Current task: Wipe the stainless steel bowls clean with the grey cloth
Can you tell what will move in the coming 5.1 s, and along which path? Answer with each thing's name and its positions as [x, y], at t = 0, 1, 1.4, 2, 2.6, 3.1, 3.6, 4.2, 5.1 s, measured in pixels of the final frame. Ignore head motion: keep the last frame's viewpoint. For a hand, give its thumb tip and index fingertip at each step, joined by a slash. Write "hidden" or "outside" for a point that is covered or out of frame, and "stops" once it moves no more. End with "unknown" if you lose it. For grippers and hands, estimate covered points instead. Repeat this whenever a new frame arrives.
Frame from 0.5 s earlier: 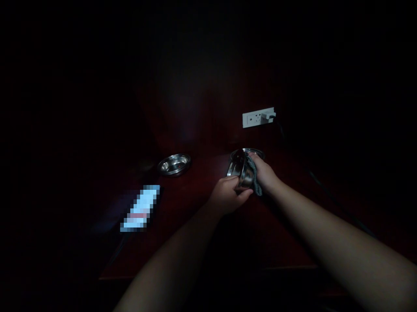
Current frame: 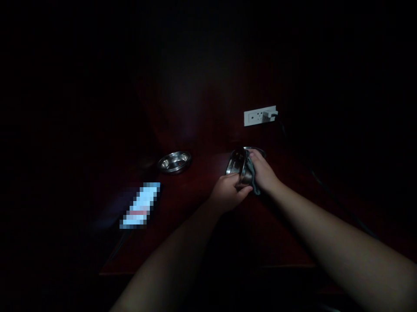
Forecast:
grey cloth: [252, 173] [257, 173] [254, 172] [243, 171] [256, 175] [256, 176] [253, 175] [244, 169] [253, 177]
left hand: [252, 188]/[252, 185] [254, 190]/[251, 188] [252, 189]/[250, 185] [249, 188]/[245, 188] [254, 191]/[250, 189] [254, 191]/[250, 189] [249, 180]/[253, 176] [239, 174]/[248, 168] [243, 177]/[248, 184]
right hand: [251, 153]/[243, 152] [252, 151]/[242, 156] [253, 153]/[242, 154] [242, 162]/[237, 152] [251, 152]/[243, 158] [250, 152]/[243, 160] [250, 153]/[242, 155] [239, 171]/[236, 151] [251, 154]/[242, 159]

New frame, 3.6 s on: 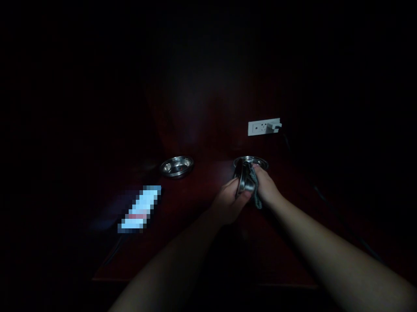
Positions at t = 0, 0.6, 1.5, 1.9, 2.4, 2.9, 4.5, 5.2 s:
grey cloth: [255, 185] [247, 179] [255, 187] [252, 183] [249, 182] [252, 185] [261, 186] [261, 187]
left hand: [251, 191]/[256, 187] [242, 185]/[251, 178] [246, 188]/[251, 195] [255, 191]/[251, 189] [250, 189]/[249, 189] [251, 191]/[248, 193] [257, 201]/[250, 200] [259, 203]/[258, 192]
right hand: [253, 163]/[245, 164] [242, 181]/[240, 161] [254, 164]/[245, 168] [253, 168]/[246, 163] [249, 169]/[244, 160] [249, 167]/[243, 163] [259, 160]/[246, 166] [259, 163]/[246, 168]

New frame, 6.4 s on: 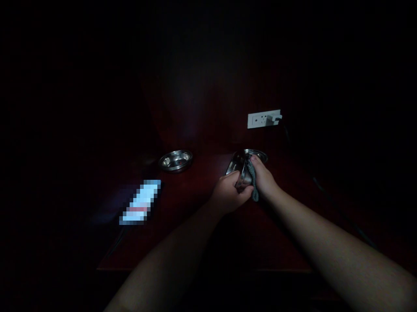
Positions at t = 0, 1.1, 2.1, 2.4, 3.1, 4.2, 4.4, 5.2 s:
grey cloth: [252, 177] [251, 173] [248, 175] [253, 178] [256, 178] [259, 180] [258, 181] [243, 170]
left hand: [251, 188]/[249, 186] [250, 187]/[247, 184] [251, 187]/[248, 184] [252, 189]/[247, 188] [253, 188]/[249, 186] [252, 186]/[250, 184] [253, 188]/[252, 180] [247, 184]/[256, 174]
right hand: [252, 156]/[244, 156] [243, 165]/[242, 154] [246, 159]/[239, 153] [249, 156]/[241, 160] [253, 155]/[242, 162] [248, 157]/[237, 163] [247, 158]/[238, 165] [243, 167]/[238, 153]

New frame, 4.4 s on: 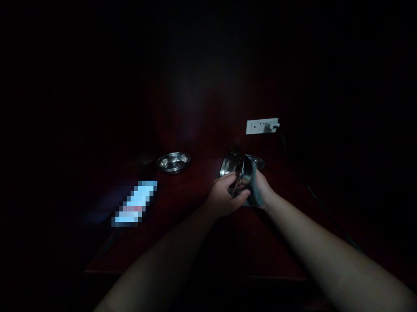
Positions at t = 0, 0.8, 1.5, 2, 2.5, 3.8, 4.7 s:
grey cloth: [254, 186] [240, 175] [242, 178] [255, 186] hidden [245, 178] [259, 184]
left hand: [249, 193]/[249, 185] [243, 190]/[253, 180] [238, 183]/[244, 192] [244, 192]/[250, 196] [246, 192]/[246, 177] [249, 197]/[252, 193] [255, 203]/[259, 196]
right hand: [244, 164]/[235, 170] [239, 173]/[236, 158] [240, 170]/[234, 159] [248, 160]/[238, 168] unknown

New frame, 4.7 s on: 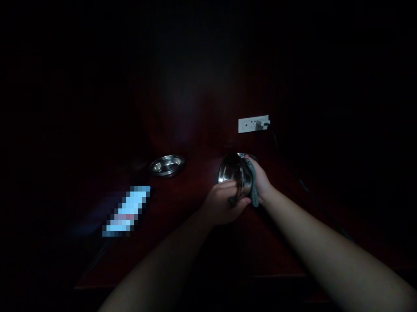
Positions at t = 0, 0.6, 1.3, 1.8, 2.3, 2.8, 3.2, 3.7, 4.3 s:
stainless steel bowl: [235, 176] [235, 178] [229, 171] [233, 174] [233, 173] [234, 171] [223, 170] [228, 171] [228, 168]
grey cloth: [253, 183] [244, 180] [238, 172] [243, 174] [247, 166] [244, 168] [238, 177] [237, 172] hidden
left hand: [249, 202]/[253, 195] [249, 201]/[249, 183] [241, 190]/[245, 184] [243, 195]/[246, 191] [243, 194]/[246, 191] [244, 192]/[247, 191] [241, 186]/[240, 166] [241, 187]/[239, 191] [234, 184]/[235, 182]
right hand: [245, 156]/[237, 163] [244, 163]/[236, 158] [238, 165]/[232, 155] [242, 159]/[237, 160] [246, 159]/[241, 166] [246, 163]/[241, 148] [241, 164]/[233, 158] [237, 165]/[232, 157] unknown

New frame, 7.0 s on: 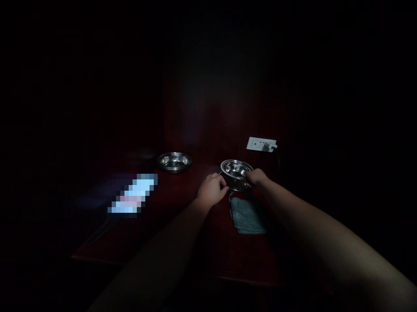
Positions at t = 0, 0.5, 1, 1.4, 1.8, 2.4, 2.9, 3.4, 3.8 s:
stainless steel bowl: [236, 169] [235, 175] [235, 176] [234, 179] [240, 177] [242, 174] stops
left hand: [227, 188]/[225, 184] [231, 189]/[226, 175] [228, 187]/[226, 179] [229, 189]/[227, 179] [230, 194]/[226, 179] [220, 188]/[216, 175] [179, 169]/[176, 168] [179, 165]/[176, 167] [177, 161]/[178, 159]
right hand: [242, 173]/[243, 178] [242, 177]/[244, 182] [242, 179]/[250, 176] [240, 182]/[250, 180] [246, 178]/[248, 178] [247, 180]/[255, 178] [244, 234]/[242, 214] [246, 229]/[243, 219] [251, 229]/[246, 217]

